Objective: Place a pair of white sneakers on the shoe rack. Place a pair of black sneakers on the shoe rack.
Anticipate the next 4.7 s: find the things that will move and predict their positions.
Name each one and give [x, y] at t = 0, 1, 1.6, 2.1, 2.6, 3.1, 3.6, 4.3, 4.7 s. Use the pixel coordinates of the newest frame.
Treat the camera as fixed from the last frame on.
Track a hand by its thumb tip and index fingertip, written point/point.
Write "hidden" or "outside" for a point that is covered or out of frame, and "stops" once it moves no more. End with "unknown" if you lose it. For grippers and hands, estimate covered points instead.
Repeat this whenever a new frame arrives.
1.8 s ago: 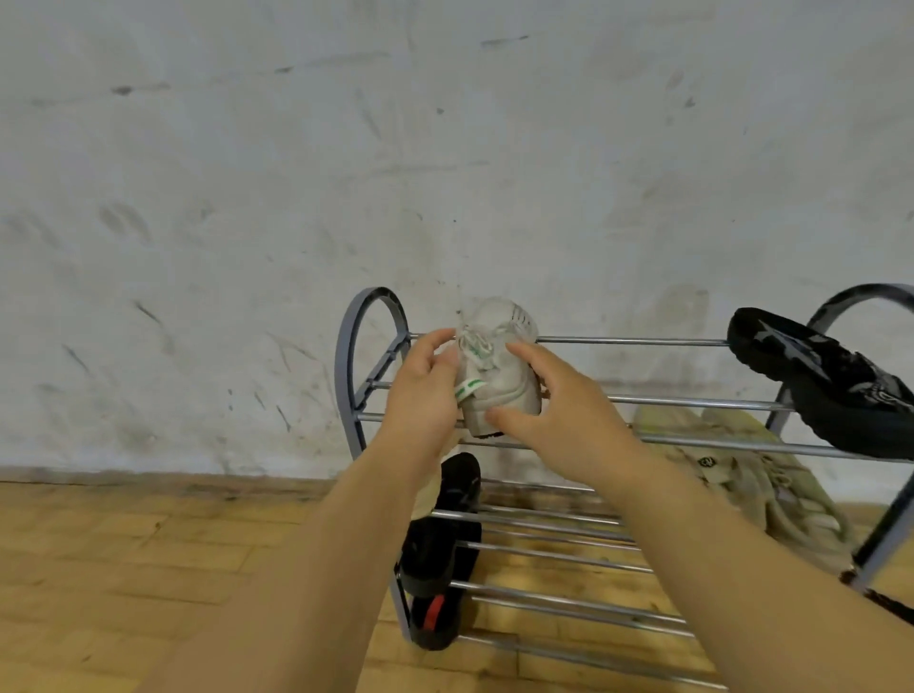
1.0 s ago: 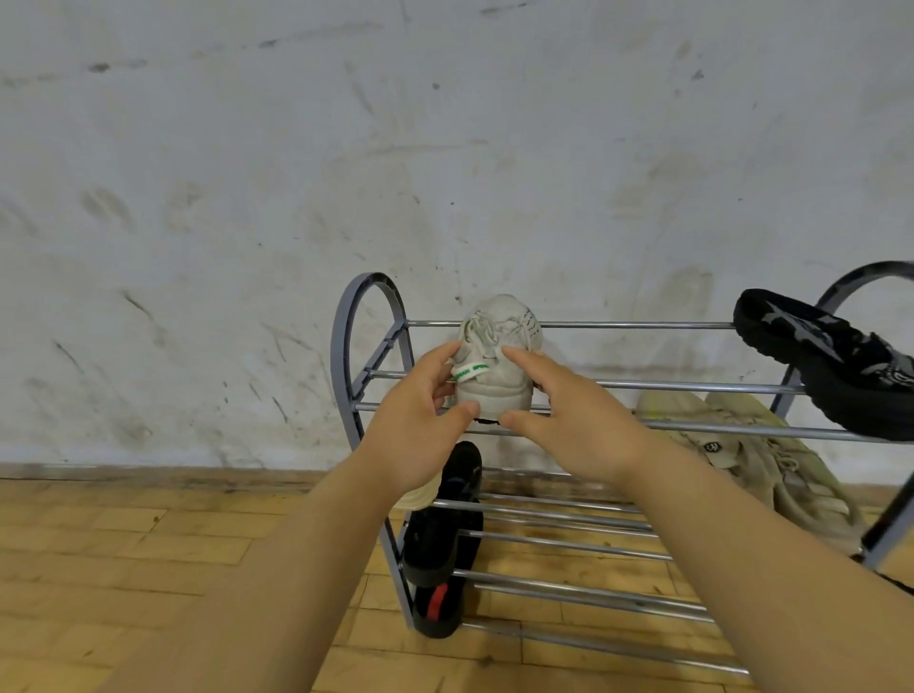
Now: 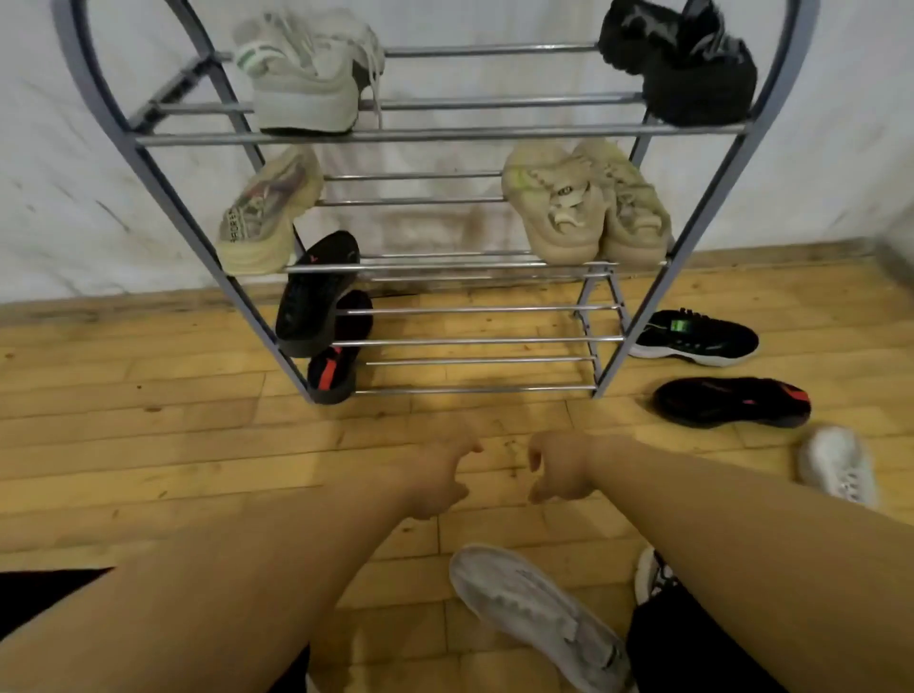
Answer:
white sneaker with black lettering: [540, 614] [499, 489] [643, 314] [555, 258] [532, 401] [526, 342] [580, 319] [601, 305] [605, 303]
left hand: [468, 490]/[480, 442] [462, 428]/[475, 418] [512, 251]/[551, 176] [504, 324]/[534, 252] [514, 379]/[511, 361] [527, 358]/[522, 330] [578, 319]/[570, 310] [591, 321]/[582, 284] [605, 329]/[599, 317]
right hand: [527, 496]/[532, 469] [527, 464]/[505, 458] [677, 239]/[656, 218] [630, 239]/[597, 199] [568, 358]/[537, 344] [581, 376]/[571, 339] [618, 357]/[610, 355] [623, 339]/[614, 327] [679, 372]/[673, 320]

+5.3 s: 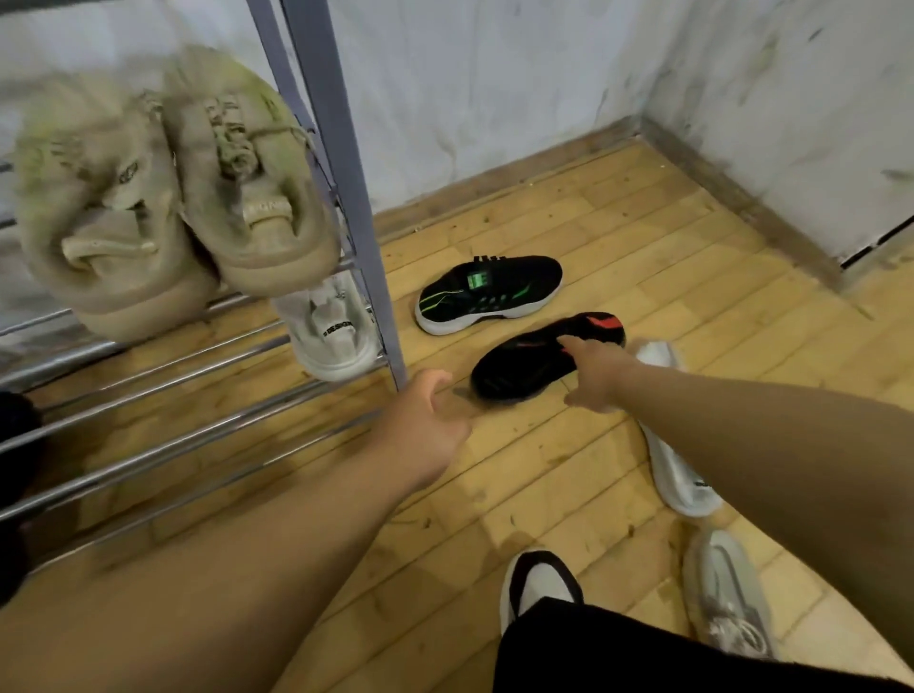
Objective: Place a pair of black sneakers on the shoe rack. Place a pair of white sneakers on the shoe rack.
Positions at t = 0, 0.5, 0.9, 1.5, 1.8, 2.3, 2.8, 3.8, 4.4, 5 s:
black sneaker with red heel stripe: [543, 356] [536, 377] [527, 415] [482, 540] outside hidden outside [77, 519] [109, 494] [79, 465]
left hand: [469, 415]/[451, 369] [467, 439]/[442, 408] [446, 463]/[429, 419] [359, 651]/[334, 486] unknown
right hand: [565, 400]/[563, 333] [536, 415]/[524, 347] [545, 459]/[532, 373] [445, 678]/[412, 473] unknown

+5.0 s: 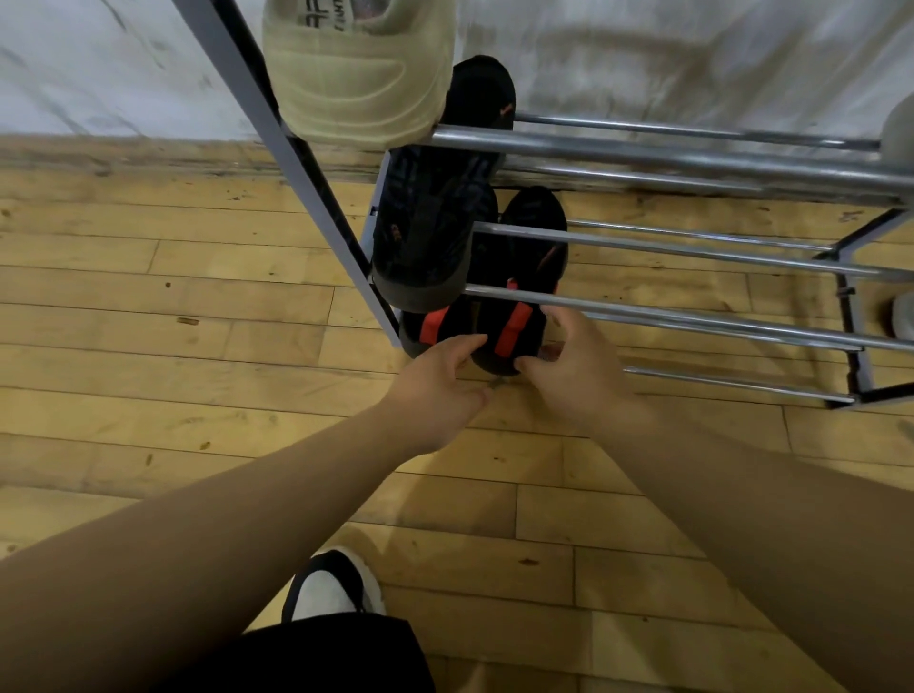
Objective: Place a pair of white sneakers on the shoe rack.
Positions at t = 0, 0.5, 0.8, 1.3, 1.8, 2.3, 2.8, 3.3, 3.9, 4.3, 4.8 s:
white sneaker with green tag: hidden hidden outside outside outside hidden hidden hidden outside outside [900, 525]
left hand: [488, 388]/[478, 327] [115, 548]/[77, 494] outside outside outside unknown
right hand: [514, 359]/[532, 312] [141, 488]/[156, 401] outside outside outside unknown

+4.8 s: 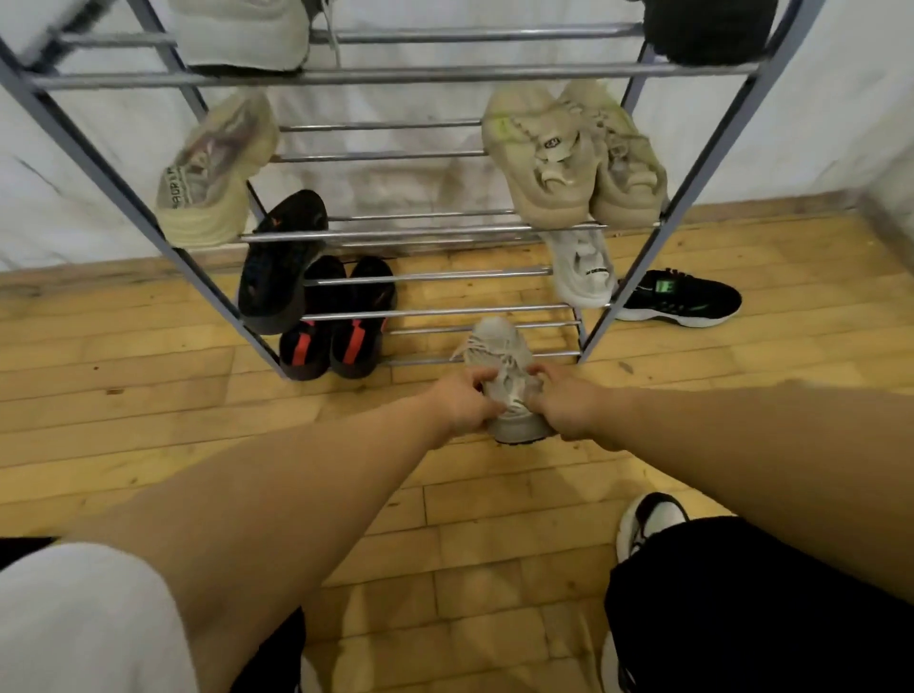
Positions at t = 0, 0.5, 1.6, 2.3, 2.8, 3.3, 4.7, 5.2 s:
white sneaker with green tag: [506, 380] [496, 302] [575, 306] stops
white sneaker with black lettering: hidden hidden [876, 469] [835, 441] outside outside [529, 429] [491, 304]
left hand: [504, 411]/[495, 373] [489, 335]/[497, 318] outside [783, 444]/[771, 393] outside outside [517, 436]/[526, 379] [476, 332]/[484, 287]
right hand: [526, 385]/[527, 367] [517, 333]/[529, 321] [896, 493]/outside [801, 463]/[853, 452] outside outside [599, 506]/[544, 388] [520, 391]/[520, 312]

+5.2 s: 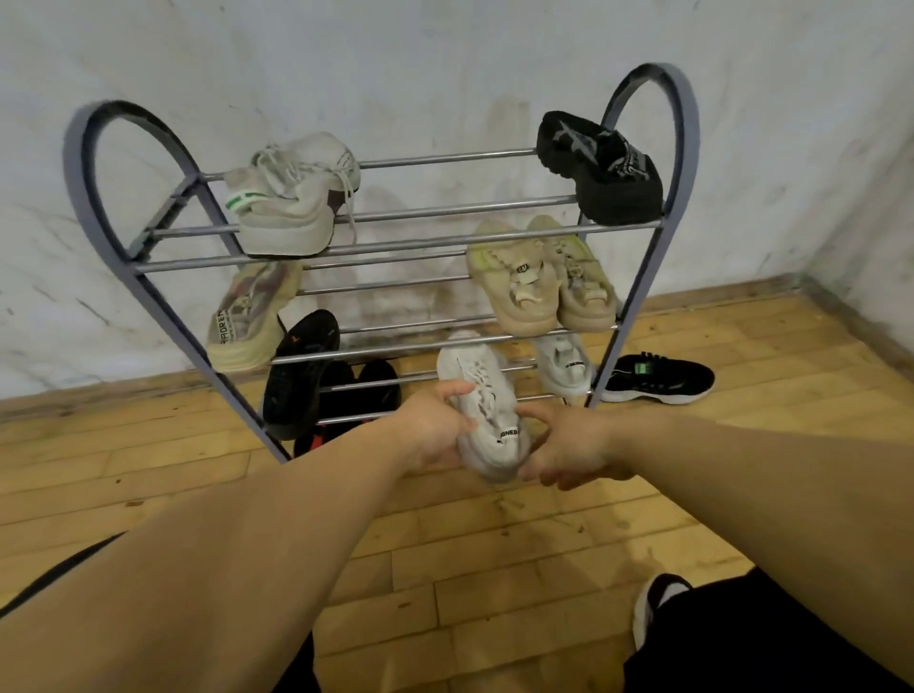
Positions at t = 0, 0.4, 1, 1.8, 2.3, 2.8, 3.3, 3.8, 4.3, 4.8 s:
white sneaker with green tag: [558, 397] [558, 397] [558, 397] [493, 418] [510, 437] [457, 444] [205, 275] [97, 133] [159, 177] [161, 187]
white sneaker with black lettering: [483, 406] [498, 344] [505, 346] [500, 358] stops
left hand: [473, 428]/[478, 389] [490, 372]/[491, 358] [500, 361]/[503, 357] [489, 443]/[484, 429] [508, 442]/[504, 439] [479, 480]/[444, 446] [259, 340]/[213, 324] [144, 210]/[100, 173] [135, 193]/[158, 197] [210, 244]/[167, 210]
right hand: [514, 478]/[510, 408] [527, 418]/[528, 361] [539, 426]/[542, 376] [509, 426]/[516, 417] [528, 438]/[526, 441] [514, 445]/[482, 421] [357, 314]/[325, 258] [239, 208]/[243, 143] [277, 236]/[283, 172] [279, 243]/[292, 176]

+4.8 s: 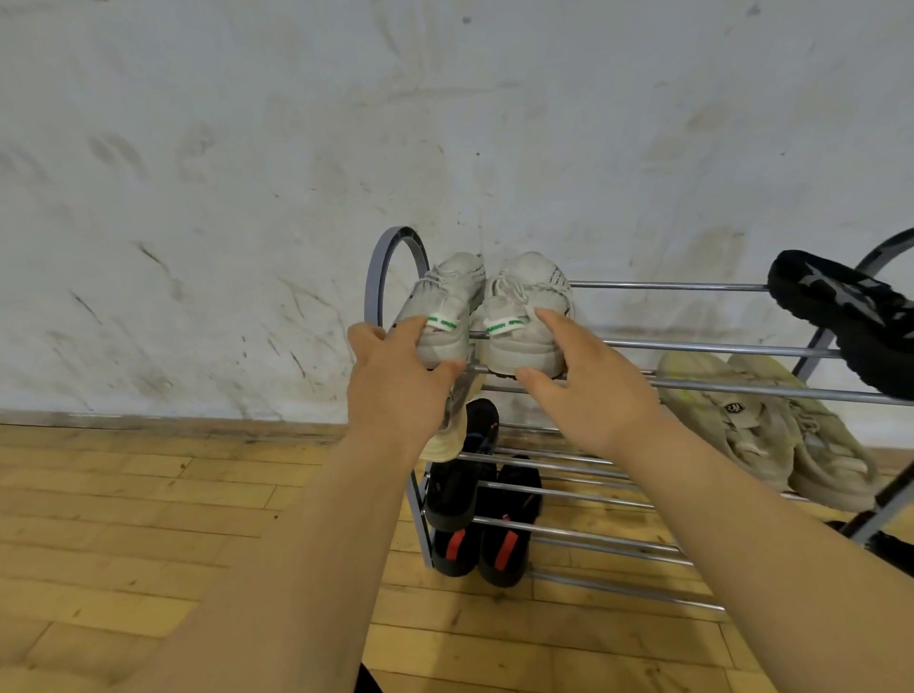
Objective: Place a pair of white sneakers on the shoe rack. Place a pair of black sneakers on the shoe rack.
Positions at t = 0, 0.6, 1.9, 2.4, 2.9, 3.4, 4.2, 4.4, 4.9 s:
white sneaker with green tag: [523, 314] [518, 316] [597, 318] hidden hidden hidden hidden hidden hidden
black sneaker with green accents: [885, 546] [885, 546] [885, 546] [885, 546] [887, 560] [881, 564] outside [762, 680] [783, 663]
left hand: [459, 355]/[427, 320] [453, 350]/[412, 317] outside [880, 639]/[847, 584] [818, 643]/[801, 596] [795, 637]/[779, 594] outside/[749, 688] [731, 682]/[741, 657] outside/[761, 664]
right hand: [523, 365]/[540, 304] [508, 374]/[535, 307] outside [879, 608]/[895, 601] [853, 557]/[876, 572] [867, 586]/[868, 584] outside outside/[752, 684] [784, 675]/[765, 649]

